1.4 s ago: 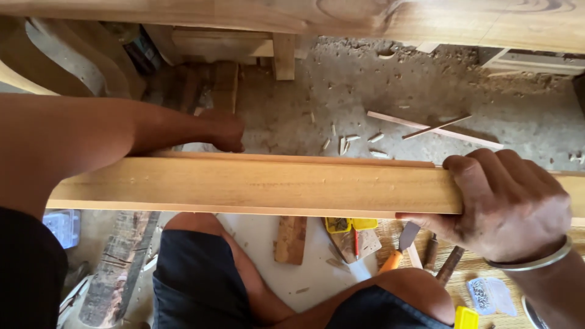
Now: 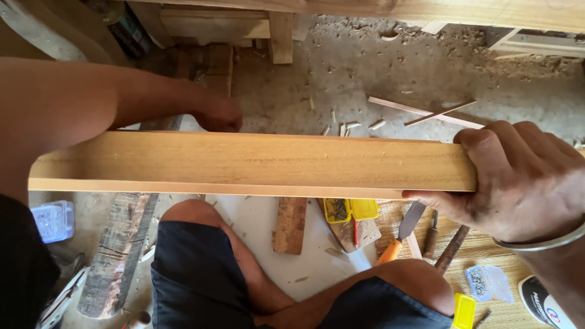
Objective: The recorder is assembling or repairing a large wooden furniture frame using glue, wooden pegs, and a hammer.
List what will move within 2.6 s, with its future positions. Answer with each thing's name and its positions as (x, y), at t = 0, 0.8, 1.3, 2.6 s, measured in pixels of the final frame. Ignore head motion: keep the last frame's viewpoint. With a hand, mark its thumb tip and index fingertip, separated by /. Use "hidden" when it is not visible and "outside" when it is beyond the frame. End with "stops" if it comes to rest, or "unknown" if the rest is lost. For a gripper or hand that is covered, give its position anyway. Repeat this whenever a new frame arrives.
large wooden panel frame: (315, 165) (309, 159) (270, 225) (303, 108)
yellow plastic nail box: (349, 210) (349, 210) hidden (331, 195)
left hand: (230, 140)/(226, 135) (224, 86)/(217, 14) outside/(17, 193) (303, 114)/(240, 18)
right hand: (410, 191)/(470, 152) (402, 183)/(457, 144) (400, 265)/(441, 216) (315, 221)/(325, 187)

